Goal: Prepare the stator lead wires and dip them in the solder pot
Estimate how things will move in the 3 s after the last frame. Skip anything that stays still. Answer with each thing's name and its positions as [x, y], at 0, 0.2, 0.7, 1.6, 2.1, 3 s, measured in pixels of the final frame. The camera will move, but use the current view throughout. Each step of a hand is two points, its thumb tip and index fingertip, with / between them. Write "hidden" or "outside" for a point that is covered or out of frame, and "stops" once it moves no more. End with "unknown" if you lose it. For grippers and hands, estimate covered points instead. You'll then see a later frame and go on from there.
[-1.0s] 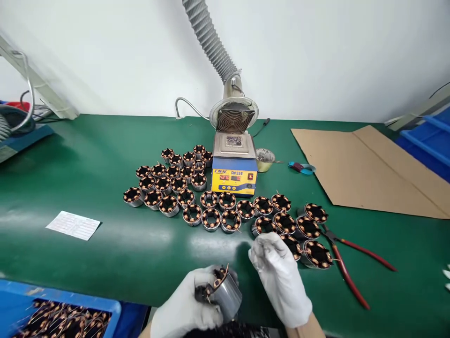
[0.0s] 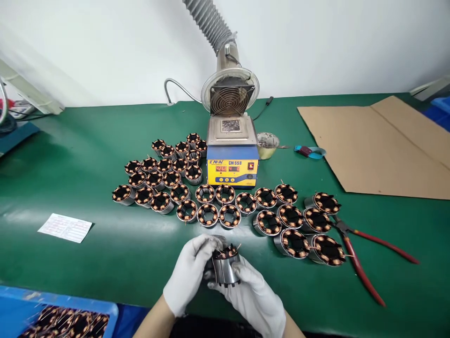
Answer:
copper-wound stator: [226, 266] [231, 263] [233, 265] [227, 271] [216, 274] [221, 273]
left hand: [215, 239]/[222, 250] [215, 244]/[219, 232] [205, 227]/[212, 238] [225, 250]/[223, 249] [213, 235]/[218, 237] [220, 255]/[219, 237]
right hand: [234, 263]/[218, 248] [240, 250]/[219, 254] [242, 249]/[219, 259] [233, 268]/[221, 250] [210, 274]/[213, 267] [205, 274]/[218, 262]

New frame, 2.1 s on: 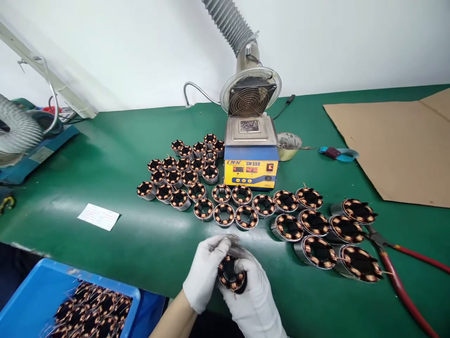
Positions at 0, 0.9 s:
left hand: [230, 234]/[235, 236] [237, 255]/[235, 236]

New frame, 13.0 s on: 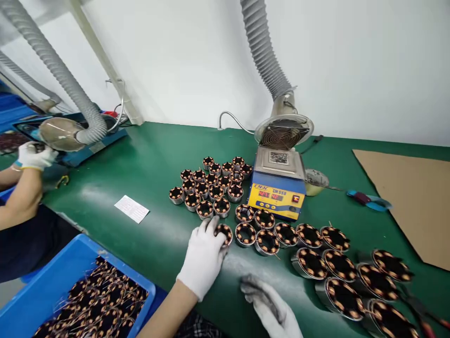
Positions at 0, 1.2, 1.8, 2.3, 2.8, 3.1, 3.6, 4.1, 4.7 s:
copper-wound stator: [223, 236] [251, 283] [255, 287] [256, 289] [257, 292] [261, 290] [264, 304] [255, 298] [250, 289]
left hand: [222, 247]/[224, 240] [257, 316]/[260, 273] [251, 329]/[256, 260] [244, 285]/[249, 256] [260, 336]/[253, 255] [254, 276]/[259, 261] [224, 235]/[226, 237] [229, 248]/[228, 238] [244, 264]/[242, 252]
right hand: [254, 289]/[246, 272] [261, 288]/[246, 277] [263, 275]/[246, 270] [213, 265]/[212, 250] [266, 279]/[250, 280] [268, 274]/[243, 274] [271, 284]/[244, 292] [242, 303]/[250, 269] [237, 289]/[247, 281]

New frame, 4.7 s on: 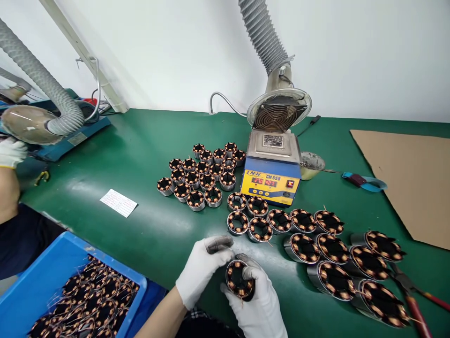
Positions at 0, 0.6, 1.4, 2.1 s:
left hand: [235, 254]/[233, 241] [238, 250]/[239, 236] [229, 237]/[232, 231] [239, 267]/[243, 255]

